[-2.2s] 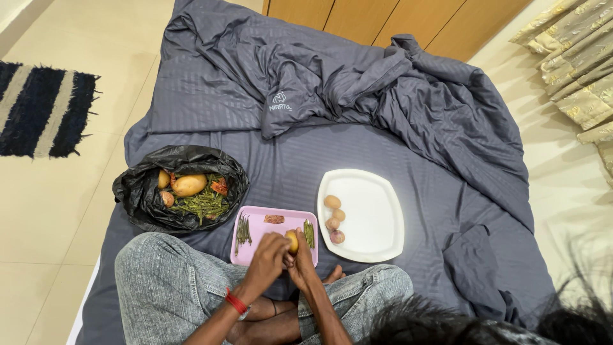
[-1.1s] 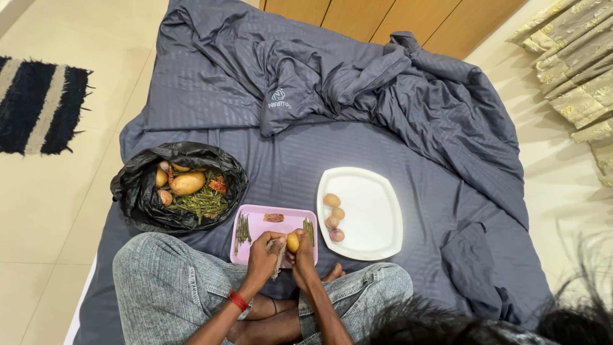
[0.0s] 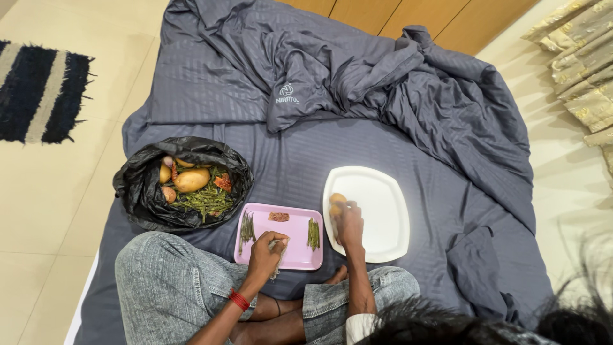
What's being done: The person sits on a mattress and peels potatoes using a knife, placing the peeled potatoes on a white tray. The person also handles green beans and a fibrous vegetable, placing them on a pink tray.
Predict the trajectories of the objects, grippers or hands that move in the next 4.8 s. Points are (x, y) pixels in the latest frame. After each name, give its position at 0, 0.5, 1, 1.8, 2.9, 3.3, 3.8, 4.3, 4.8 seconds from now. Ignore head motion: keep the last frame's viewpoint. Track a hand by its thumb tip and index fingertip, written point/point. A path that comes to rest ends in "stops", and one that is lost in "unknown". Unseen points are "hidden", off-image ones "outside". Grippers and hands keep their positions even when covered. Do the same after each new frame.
small grey-beige cloth: (277, 259) (266, 251) hidden hidden (262, 228) (277, 242) (278, 243) (276, 241) (280, 245)
thin green bean: hidden hidden hidden hidden (275, 196) (289, 221) (281, 222) stops
left hand: (284, 242)/(285, 240) (276, 236)/(276, 233) (249, 222)/(249, 221) (256, 223)/(255, 222) (260, 215)/(263, 210) (276, 233)/(275, 228) (276, 235)/(275, 228) (275, 233)/(277, 227) (279, 236)/(281, 230)
right hand: (336, 215)/(338, 203) (327, 209)/(333, 195) (225, 185)/(212, 179) (217, 198)/(211, 194) (278, 200)/(276, 195) (287, 231)/(285, 232) (286, 231)/(287, 227) (284, 232)/(283, 225) (285, 230)/(282, 230)

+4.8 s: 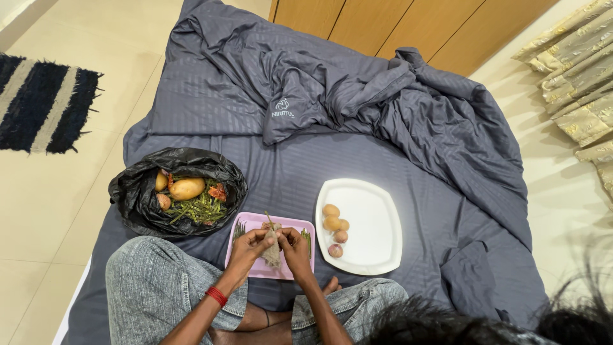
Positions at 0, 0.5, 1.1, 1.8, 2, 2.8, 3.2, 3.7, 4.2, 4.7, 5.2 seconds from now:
thin green bean: (271, 224) (271, 229) (265, 233) (264, 233) (266, 235) (263, 232) (263, 232) (262, 230) (263, 230) (264, 231) (264, 235)
left hand: (271, 240)/(273, 234) (274, 243)/(273, 239) (268, 239)/(270, 240) (266, 239)/(267, 237) (269, 240)/(270, 240) (263, 236)/(266, 236) stops
right hand: (277, 235)/(275, 235) (276, 239)/(273, 243) (274, 242)/(272, 246) (272, 243)/(270, 247) (273, 244)/(271, 246) (270, 243)/(269, 245) stops

